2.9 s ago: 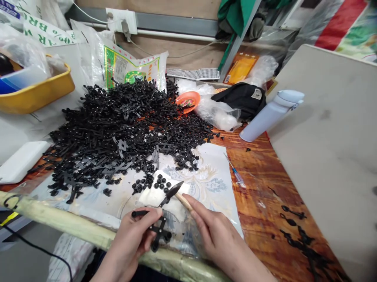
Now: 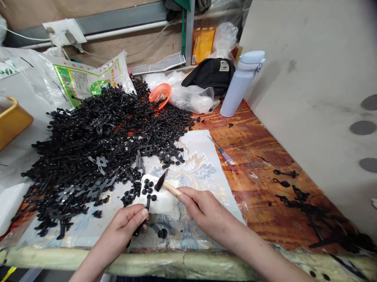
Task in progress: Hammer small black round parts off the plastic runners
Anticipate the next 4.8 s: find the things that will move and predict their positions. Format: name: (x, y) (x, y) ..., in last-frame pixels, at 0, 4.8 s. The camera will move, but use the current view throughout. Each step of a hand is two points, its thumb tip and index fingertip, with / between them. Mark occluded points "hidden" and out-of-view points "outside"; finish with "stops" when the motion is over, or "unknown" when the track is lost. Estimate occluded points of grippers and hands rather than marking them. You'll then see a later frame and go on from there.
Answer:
small wooden-handled hammer: (173, 190) (219, 189)
black plastic scissor-link runner: (147, 218) (156, 258)
right hand: (180, 196)/(180, 208) (140, 229)/(163, 232)

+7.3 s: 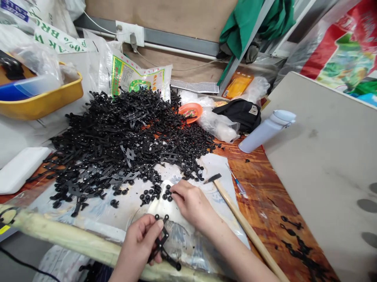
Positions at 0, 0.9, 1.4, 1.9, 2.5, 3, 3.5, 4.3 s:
small wooden-handled hammer: (238, 215) (224, 191) (228, 190) (228, 189) (228, 188) (229, 188) (229, 188) (213, 209)
black plastic scissor-link runner: (162, 243) (164, 243) (185, 238) (189, 231) (190, 230) (191, 232) (190, 232) (188, 233)
left hand: (165, 217)/(158, 235) (169, 219)/(162, 236) (189, 213)/(181, 230) (193, 211)/(183, 225) (193, 210)/(184, 222) (195, 212)/(186, 225) (194, 212)/(183, 225) (188, 209)/(182, 222)
right hand: (177, 194)/(170, 193) (223, 196)/(222, 191) (233, 199)/(230, 200) (229, 198)/(227, 198) (229, 197)/(226, 198) (230, 197)/(227, 198) (232, 199)/(226, 197) (223, 226)/(209, 203)

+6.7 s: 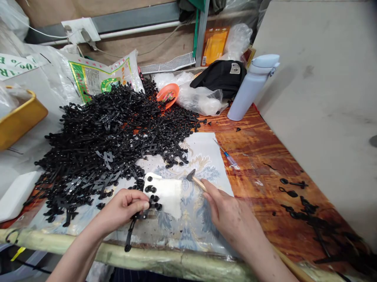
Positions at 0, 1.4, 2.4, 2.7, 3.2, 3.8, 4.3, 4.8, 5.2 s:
small wooden-handled hammer: (199, 183) (166, 201) (163, 206) (187, 201) (166, 207) (161, 180) (160, 186) (182, 190) (179, 188)
black plastic scissor-link runner: (139, 215) (137, 219) (134, 221) (132, 208) (133, 206) (129, 247) (134, 238) (145, 231) (146, 232)
left hand: (150, 203)/(148, 210) (151, 205)/(147, 213) (151, 207)/(143, 214) (130, 189)/(134, 199) (132, 221)/(138, 229) (144, 220)/(139, 235) (144, 209)/(141, 220) (155, 205)/(151, 215) (154, 205)/(149, 214)
right hand: (208, 195)/(201, 181) (185, 212)/(167, 193) (178, 214)/(164, 197) (168, 222)/(173, 211) (147, 226)/(159, 218) (156, 199)/(157, 195) (166, 201)/(164, 199) (178, 202)/(181, 205) (183, 195)/(188, 210)

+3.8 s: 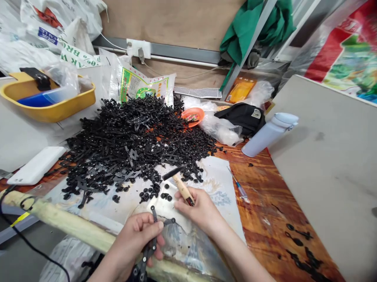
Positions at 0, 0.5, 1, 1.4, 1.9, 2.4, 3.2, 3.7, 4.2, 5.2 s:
small wooden-handled hammer: (183, 189) (179, 194) (200, 205) (200, 202) (201, 202) (203, 208) (196, 191) (174, 192) (198, 193) (201, 189)
black plastic scissor-link runner: (150, 243) (154, 236) (164, 232) (163, 233) (166, 233) (167, 236) (159, 232) (161, 226) (171, 219) (172, 216)
left hand: (168, 221)/(159, 235) (168, 211)/(160, 221) (176, 210)/(169, 219) (175, 210)/(166, 218) (176, 211)/(167, 218) (177, 212)/(167, 222) (170, 214)/(163, 229) (164, 222)/(154, 239) (177, 213)/(165, 228) (179, 212)/(166, 225)
right hand: (175, 205)/(176, 202) (183, 210)/(180, 208) (196, 214)/(196, 218) (204, 209)/(206, 225) (206, 211)/(206, 226) (210, 225)/(198, 202) (189, 202)/(187, 201) (175, 202)/(181, 208) (197, 201)/(202, 213) (204, 198)/(207, 211)

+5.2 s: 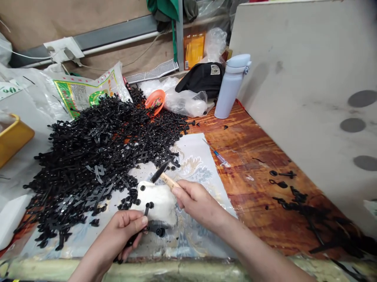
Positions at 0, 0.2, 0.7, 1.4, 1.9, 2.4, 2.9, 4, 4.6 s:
small wooden-handled hammer: (169, 182) (168, 182) (161, 205) (162, 193) (158, 199) (149, 194) (147, 192) (146, 192) (155, 198)
black plastic scissor-link runner: (145, 223) (144, 223) (146, 227) (139, 225) (146, 239) (140, 227) (146, 222) stops
left hand: (151, 215)/(142, 234) (151, 215)/(142, 233) (149, 218)/(138, 235) (144, 217)/(131, 235) (144, 235)/(129, 257) (141, 223)/(133, 241) (147, 218)/(139, 233) (148, 216)/(139, 232) (149, 218)/(136, 234)
right hand: (174, 189)/(179, 202) (175, 190)/(174, 202) (175, 220)/(155, 196) (172, 206)/(156, 188) (166, 211)/(166, 216) (156, 210)/(151, 210) (157, 209)/(152, 208) (156, 208)/(152, 209) (165, 200)/(154, 196)

